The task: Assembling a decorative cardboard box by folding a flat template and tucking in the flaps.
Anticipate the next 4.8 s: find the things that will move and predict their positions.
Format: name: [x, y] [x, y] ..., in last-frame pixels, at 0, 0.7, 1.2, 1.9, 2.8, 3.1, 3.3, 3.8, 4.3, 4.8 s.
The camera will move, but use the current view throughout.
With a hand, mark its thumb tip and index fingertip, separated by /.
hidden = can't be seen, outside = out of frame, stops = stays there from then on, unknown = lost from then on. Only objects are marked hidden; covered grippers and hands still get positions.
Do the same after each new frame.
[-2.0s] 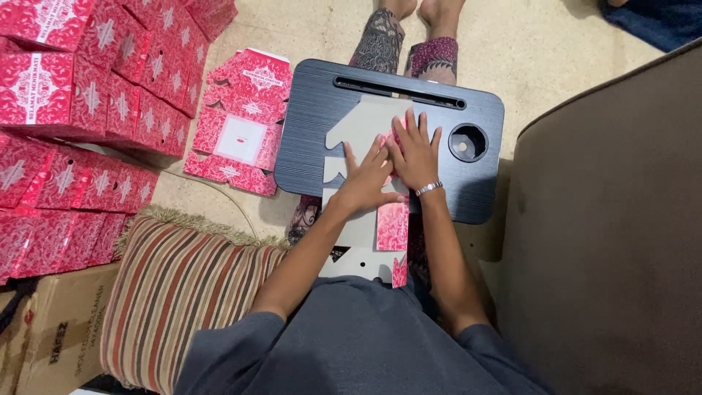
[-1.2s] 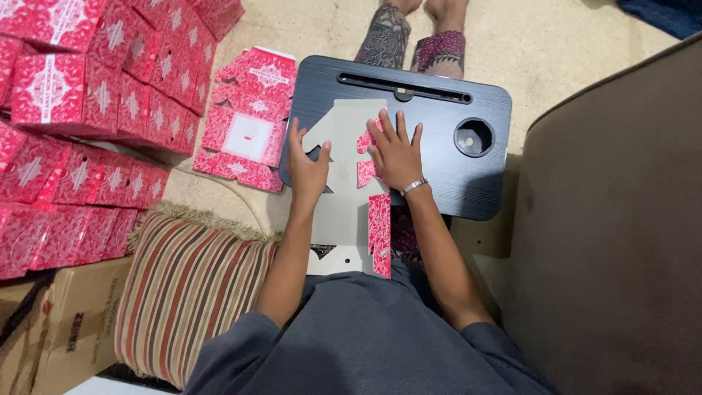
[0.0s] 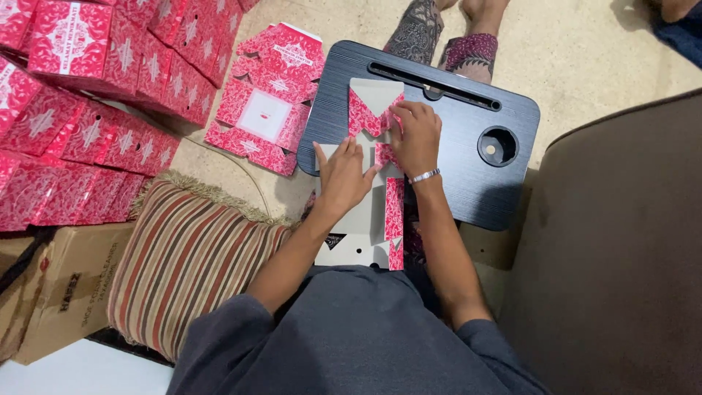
pink patterned cardboard box with grey interior: [365, 176] [365, 175] [364, 175] [366, 175] [366, 174] [367, 173] [365, 173] [393, 142] stops
left hand: [376, 166]/[361, 147] [343, 178]/[346, 171] [340, 173]/[343, 173] [348, 168]/[350, 175] [352, 122]/[332, 91] [364, 121]/[344, 80] [365, 118]/[357, 84] [398, 79]/[383, 35] [368, 118]/[359, 100] [393, 170]/[388, 137]
right hand: [394, 121]/[390, 110] [346, 155]/[341, 144] [346, 145]/[343, 124] [362, 114]/[359, 87] [385, 122]/[400, 113] [382, 120]/[401, 115] [385, 119]/[402, 115] [431, 96]/[439, 100] [418, 100]/[432, 94] [421, 97]/[427, 87]

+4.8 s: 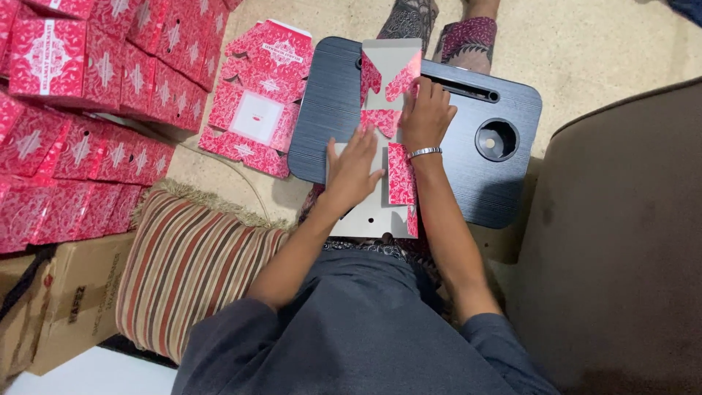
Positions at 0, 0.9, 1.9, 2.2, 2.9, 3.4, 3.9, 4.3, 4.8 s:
pink patterned cardboard box with grey interior: [382, 140] [375, 147] [373, 144] [375, 142] [380, 144] [383, 141] [386, 133] [389, 130] [391, 125]
left hand: [384, 172]/[377, 138] [377, 191]/[362, 158] [374, 189]/[360, 163] [371, 191]/[356, 149] [341, 178]/[314, 144] [395, 247]/[381, 206] [395, 239]/[381, 200] [394, 240]/[382, 198] [394, 241]/[385, 205]
right hand: [410, 93]/[417, 82] [361, 147]/[359, 142] [358, 131]/[352, 121] [392, 162]/[396, 143] [389, 172]/[400, 136] [392, 170]/[402, 128] [396, 156]/[394, 126] [388, 182]/[376, 162] [349, 213]/[356, 188]

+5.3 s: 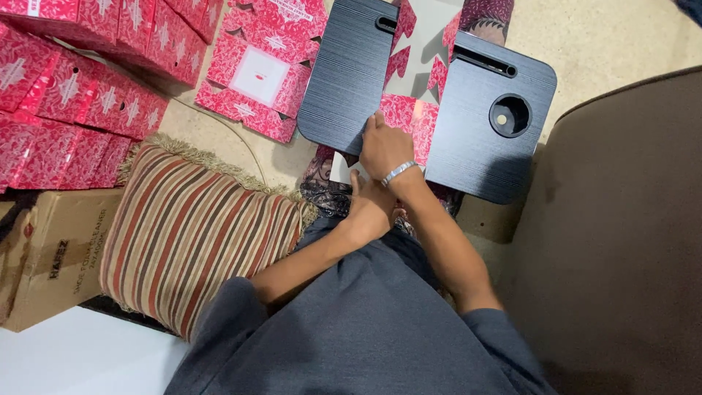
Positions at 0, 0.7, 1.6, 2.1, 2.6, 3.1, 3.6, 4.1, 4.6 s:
pink patterned cardboard box with grey interior: [414, 88] [415, 84] [424, 62] [430, 59] [426, 58] [431, 65] [467, 84] [478, 85] [480, 82]
left hand: [398, 211]/[392, 188] [410, 206]/[401, 158] [373, 154]/[341, 115] [408, 172]/[406, 132] [420, 206]/[414, 162] [405, 207]/[401, 177] [406, 209]/[401, 184] [403, 197]/[421, 167] [422, 218]/[424, 153]
right hand: [367, 143]/[374, 118] [372, 123]/[370, 109] [401, 159]/[414, 137] [402, 160]/[411, 137] [401, 160]/[396, 146] [366, 160]/[373, 139] [382, 149]/[387, 128] [408, 129]/[413, 109] [448, 155]/[448, 136]

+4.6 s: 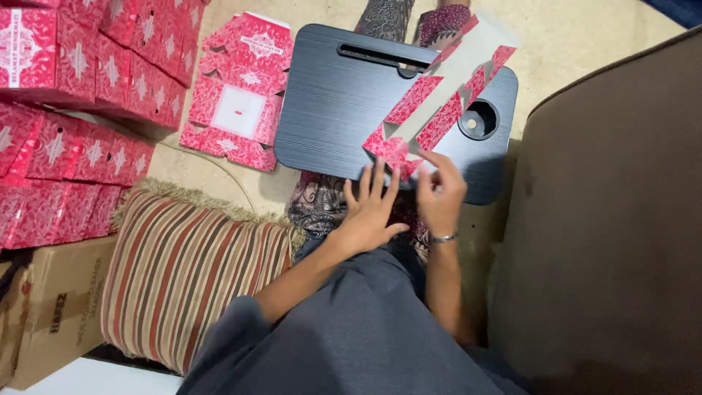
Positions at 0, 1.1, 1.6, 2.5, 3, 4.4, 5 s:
pink patterned cardboard box with grey interior: [441, 95] [435, 148] [427, 169] [430, 172] [421, 175] [414, 177] [391, 162]
left hand: [406, 230]/[399, 168] [361, 169]/[356, 165] [363, 170]/[367, 160] [369, 181]/[370, 172] [372, 185]/[355, 178] [363, 184]/[368, 177] [377, 193]/[381, 189]
right hand: [420, 168]/[417, 150] [433, 156]/[436, 158] [426, 172]/[421, 185] [421, 182]/[418, 181] [416, 180]/[414, 182] [446, 175]/[459, 162] [391, 191]/[393, 182]

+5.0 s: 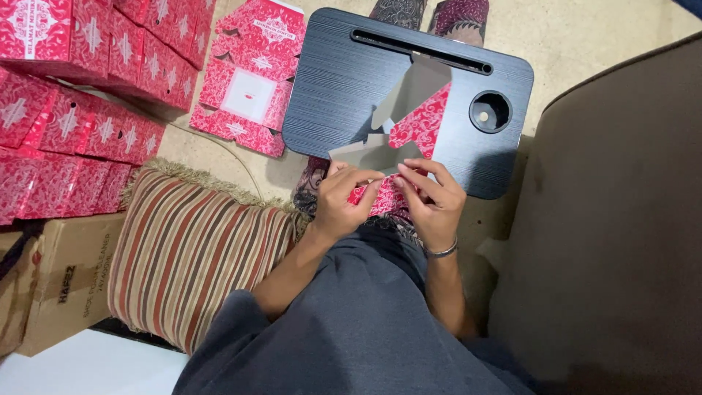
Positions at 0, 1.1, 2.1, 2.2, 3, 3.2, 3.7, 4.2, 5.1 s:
pink patterned cardboard box with grey interior: [397, 148] [396, 148] [411, 137] [413, 130] [413, 90] [419, 93] [409, 93] [412, 104] [409, 100]
left hand: [381, 179]/[386, 175] [405, 212]/[409, 212] [382, 97]/[373, 108] [383, 82]/[375, 95] [398, 127]/[404, 120] [412, 138]/[420, 122] [401, 138]/[398, 135] [408, 144]/[409, 138] [413, 159]/[417, 149]
right hand: [395, 178]/[398, 168] [427, 149]/[447, 128] [358, 178]/[375, 170] [358, 177]/[373, 168] [413, 158]/[413, 158] [411, 165]/[413, 166] [410, 161]/[422, 165] [435, 150]/[443, 157] [421, 159]/[426, 154]

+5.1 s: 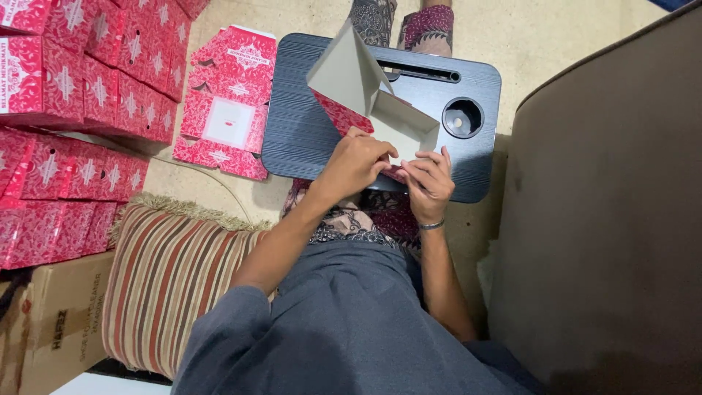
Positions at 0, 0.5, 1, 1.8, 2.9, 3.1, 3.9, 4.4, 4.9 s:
pink patterned cardboard box with grey interior: [378, 113] [369, 118] [370, 119] [368, 169] [363, 166] [377, 158] [356, 133] [336, 154] [361, 194]
left hand: [390, 169]/[393, 159] [379, 170]/[379, 167] [381, 171]/[384, 161] [366, 202]/[357, 152] [373, 198]/[376, 176] [379, 197]/[387, 179] [340, 177]/[339, 176] [319, 158]/[277, 135] [316, 165]/[316, 172]
right hand: [397, 168]/[400, 163] [393, 170]/[397, 163] [397, 171]/[401, 166] [400, 186]/[406, 167] [383, 193]/[387, 181] [385, 188]/[384, 186] [397, 177]/[395, 163] [378, 182]/[382, 162] [394, 150]/[391, 131]

